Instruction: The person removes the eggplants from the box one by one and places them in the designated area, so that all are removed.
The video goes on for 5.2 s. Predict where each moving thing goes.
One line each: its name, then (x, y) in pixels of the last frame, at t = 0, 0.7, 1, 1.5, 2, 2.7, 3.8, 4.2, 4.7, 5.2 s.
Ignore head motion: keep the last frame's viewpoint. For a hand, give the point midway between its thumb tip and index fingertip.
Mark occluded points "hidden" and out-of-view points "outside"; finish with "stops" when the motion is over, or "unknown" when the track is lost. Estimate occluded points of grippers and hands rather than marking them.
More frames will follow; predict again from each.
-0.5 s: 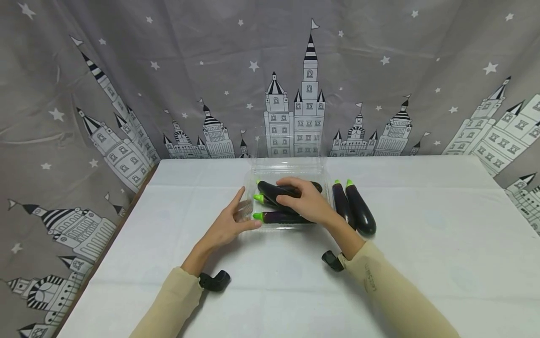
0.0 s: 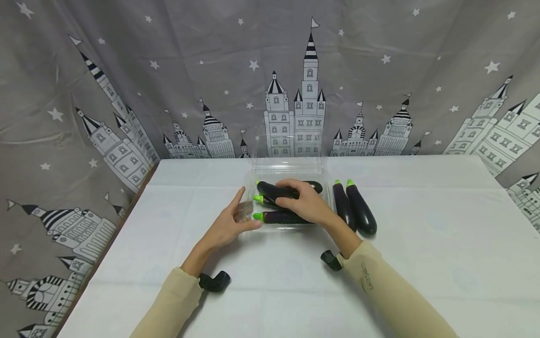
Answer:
dark purple eggplant: (280, 193) (279, 194) (278, 194) (278, 193) (278, 191) (284, 185) (296, 185) (301, 184) (304, 185) (308, 185)

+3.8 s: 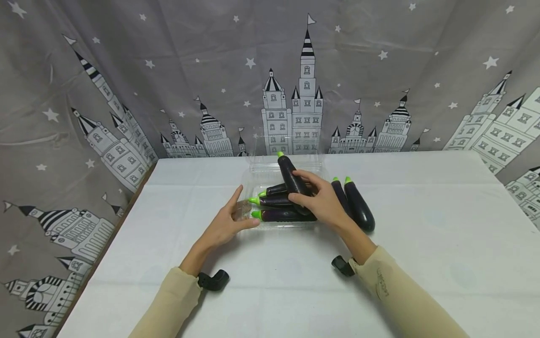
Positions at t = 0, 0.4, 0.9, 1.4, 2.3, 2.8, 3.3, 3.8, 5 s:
dark purple eggplant: (294, 183) (299, 182) (302, 183) (306, 183) (308, 185) (307, 185) (322, 181) (353, 184) (380, 200)
right hand: (281, 183) (287, 181) (290, 182) (292, 182) (296, 183) (296, 185) (311, 181) (341, 184) (368, 196)

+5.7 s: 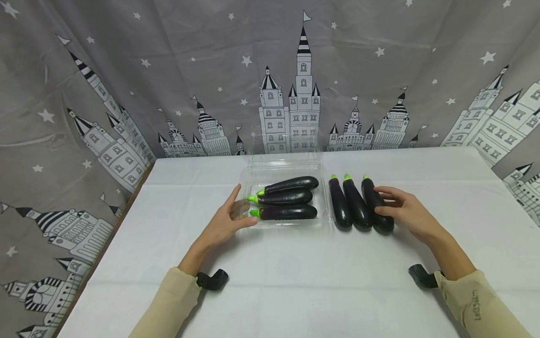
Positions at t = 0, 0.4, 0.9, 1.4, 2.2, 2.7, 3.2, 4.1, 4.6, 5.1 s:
right hand: (363, 198) (365, 198) (364, 199) (364, 197) (364, 198) (369, 195) (380, 190) (342, 195) (315, 195) (287, 195)

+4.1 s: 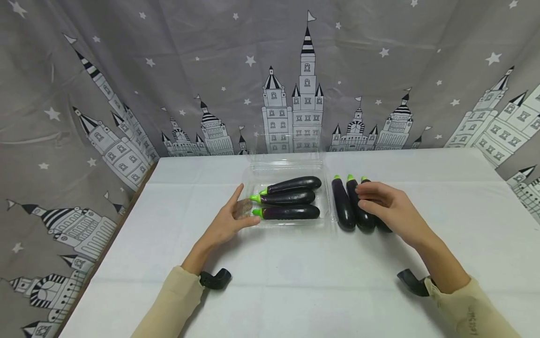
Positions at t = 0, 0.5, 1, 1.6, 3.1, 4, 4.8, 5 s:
dark purple eggplant: (289, 212) (289, 212) (289, 212) (289, 212) (283, 213) (281, 210) (284, 198) (286, 196)
right hand: (346, 195) (318, 195) (290, 195) (276, 196) (271, 211) (270, 209) (274, 198) (276, 195)

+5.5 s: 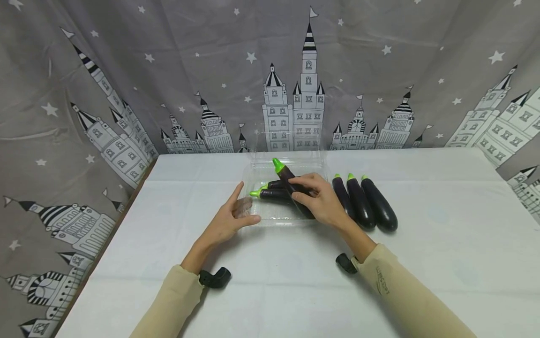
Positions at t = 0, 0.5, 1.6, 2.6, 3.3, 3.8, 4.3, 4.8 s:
dark purple eggplant: (294, 189) (297, 186) (302, 180) (324, 181) (376, 182) (404, 191) (404, 200) (400, 202)
right hand: (280, 188) (283, 185) (289, 177) (310, 173) (362, 170) (389, 178) (388, 188) (384, 190)

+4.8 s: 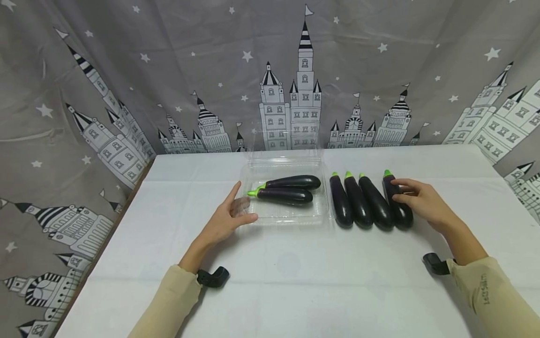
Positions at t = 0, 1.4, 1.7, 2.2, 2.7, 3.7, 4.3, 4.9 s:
right hand: (381, 188) (384, 189) (386, 188) (381, 178) (344, 177) (285, 181) (266, 187) (260, 200)

